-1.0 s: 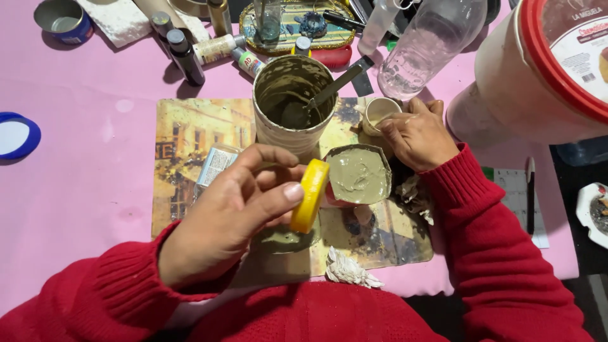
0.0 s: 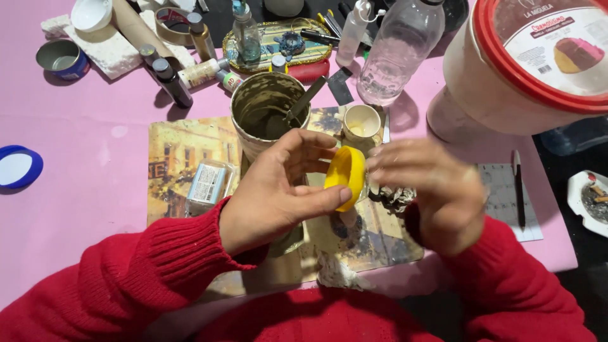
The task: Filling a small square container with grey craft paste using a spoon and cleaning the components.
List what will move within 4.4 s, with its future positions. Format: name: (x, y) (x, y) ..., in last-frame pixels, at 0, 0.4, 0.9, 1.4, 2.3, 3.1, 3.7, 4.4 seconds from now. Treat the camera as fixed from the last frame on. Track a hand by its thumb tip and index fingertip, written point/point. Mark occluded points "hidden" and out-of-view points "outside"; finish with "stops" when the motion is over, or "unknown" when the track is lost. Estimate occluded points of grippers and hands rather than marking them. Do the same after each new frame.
yellow plastic lid: (345, 179) (348, 190) (349, 201) (362, 212) (351, 218) (344, 222) stops
left hand: (343, 193)/(336, 148) (345, 215)/(341, 158) (342, 233)/(346, 168) (342, 250)/(367, 201) (343, 248)/(354, 196) (338, 246)/(349, 193) (336, 258)/(345, 193) (336, 253)/(345, 183)
right hand: (483, 182)/(396, 164) (411, 246)/(366, 190) (389, 180)/(358, 160) (387, 217)/(358, 173) (353, 251)/(360, 246) (358, 228)/(354, 185) (353, 262)/(372, 208) (338, 260)/(364, 207)

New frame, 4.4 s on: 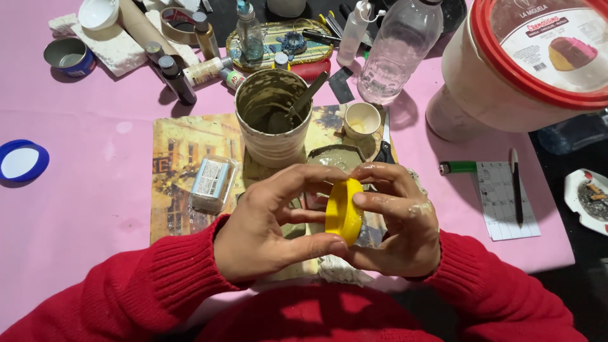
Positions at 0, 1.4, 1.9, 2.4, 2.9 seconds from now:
yellow plastic lid: (344, 212) (335, 207) (325, 201) (332, 209) (321, 183)
left hand: (336, 245)/(344, 176) (327, 251)/(329, 171) (313, 238)/(322, 164) (317, 236)/(326, 171) (308, 221)/(308, 148)
right hand: (337, 253)/(363, 200) (336, 273)/(352, 211) (363, 311)/(345, 204) (360, 292)/(346, 185) (367, 313)/(339, 216)

